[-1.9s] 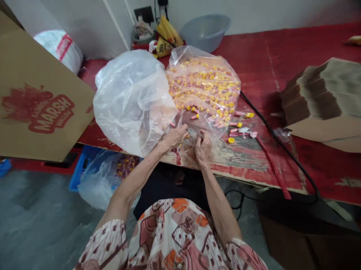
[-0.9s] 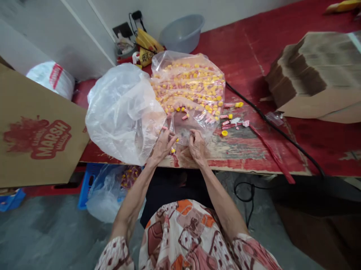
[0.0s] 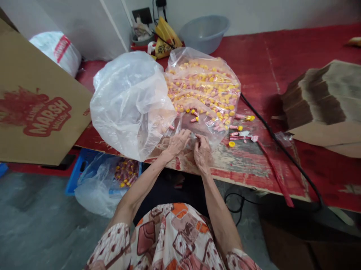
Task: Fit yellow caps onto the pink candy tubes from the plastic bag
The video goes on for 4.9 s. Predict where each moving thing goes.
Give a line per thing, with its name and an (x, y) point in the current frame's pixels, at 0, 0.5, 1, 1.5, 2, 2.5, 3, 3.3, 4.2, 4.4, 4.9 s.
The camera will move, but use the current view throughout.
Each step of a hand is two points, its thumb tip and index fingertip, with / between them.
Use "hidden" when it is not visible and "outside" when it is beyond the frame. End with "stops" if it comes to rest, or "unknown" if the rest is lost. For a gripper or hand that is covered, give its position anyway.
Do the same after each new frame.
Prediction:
left hand: (188, 137)/(190, 132) (181, 136)/(183, 134) (181, 142)/(185, 141) (181, 145)/(187, 144) (180, 146)/(185, 142) stops

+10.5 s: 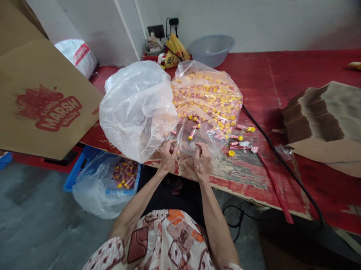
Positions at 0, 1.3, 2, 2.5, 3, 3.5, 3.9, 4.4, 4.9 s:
pink candy tube with yellow cap: (192, 134) (198, 142) (194, 143) (190, 147) (186, 150) (183, 152) (180, 145) (177, 149) (174, 152)
pink candy tube with yellow cap: hidden hidden hidden hidden hidden hidden hidden (191, 150) (197, 142)
left hand: (176, 145)/(177, 142) (186, 153)/(191, 149) (184, 154)/(190, 151) (185, 153)/(190, 149) (179, 146)/(183, 144) (179, 142)/(184, 140) (181, 142)/(183, 140) (175, 144)/(176, 139) (171, 143)/(172, 140)
right hand: (199, 148)/(193, 145) (200, 146)/(195, 140) (197, 147)/(199, 143) (191, 152)/(189, 144) (191, 146)/(193, 139) (188, 152)/(186, 149) (186, 151)/(187, 141) (189, 149)/(188, 140) (198, 147)/(195, 144)

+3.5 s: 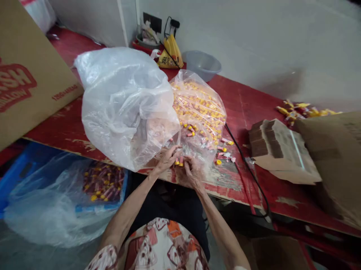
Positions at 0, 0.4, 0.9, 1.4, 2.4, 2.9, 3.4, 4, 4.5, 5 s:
pink candy tube with yellow cap: (181, 160) (180, 153) (176, 156) (173, 160) hidden hidden hidden hidden hidden hidden
pink candy tube with yellow cap: hidden hidden (185, 157) (193, 150) stops
pink candy tube with yellow cap: hidden hidden hidden hidden hidden hidden (187, 142) (183, 153) (186, 155) (187, 155)
left hand: (179, 150)/(181, 148) (180, 150)/(181, 147) (173, 151)/(174, 147) (171, 151)/(170, 147) (112, 168)/(114, 164) (139, 131)/(139, 126) (136, 135)/(134, 130) (176, 151)/(176, 151) (185, 151)/(183, 151) (187, 155)/(185, 157)
right hand: (186, 161)/(183, 157) (183, 159)/(184, 149) (185, 157)/(184, 147) (195, 156)/(191, 152) (196, 158)/(192, 156) (193, 145)/(193, 137) (187, 143)/(184, 139) (181, 153)/(177, 153) (187, 155)/(182, 154) (188, 158)/(186, 150)

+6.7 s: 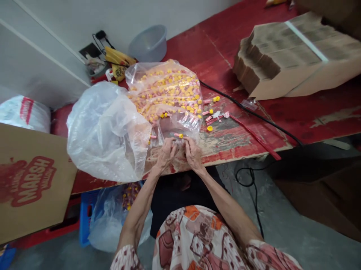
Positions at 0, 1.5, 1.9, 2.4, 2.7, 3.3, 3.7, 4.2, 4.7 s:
pink candy tube with yellow cap: (179, 136) (179, 137) (178, 134) (174, 139) (172, 150) hidden hidden hidden (174, 148)
left hand: (174, 145)/(175, 141) (168, 147)/(171, 143) (165, 147)/(163, 141) (169, 146)/(165, 138) (168, 142)/(168, 140) (171, 146)/(173, 144) stops
right hand: (187, 142)/(181, 139) (179, 138)/(175, 133) (178, 137)/(178, 133) (174, 140)/(175, 136) (172, 144)/(172, 143) (178, 141)/(175, 140) (178, 142)/(174, 141) (178, 143)/(174, 139) (177, 146)/(171, 144)

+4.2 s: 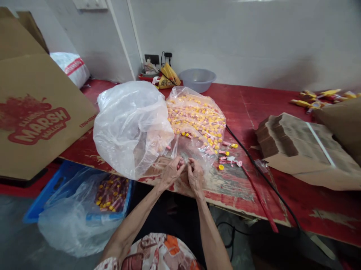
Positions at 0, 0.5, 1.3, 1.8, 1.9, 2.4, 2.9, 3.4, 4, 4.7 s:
left hand: (183, 163)/(183, 162) (185, 164)/(185, 163) (183, 166)/(185, 163) (182, 166)/(184, 161) (182, 166)/(185, 160) (183, 165)/(184, 159) (180, 163)/(179, 152) (183, 164)/(184, 161) (183, 165)/(184, 164) (183, 167)/(184, 165)

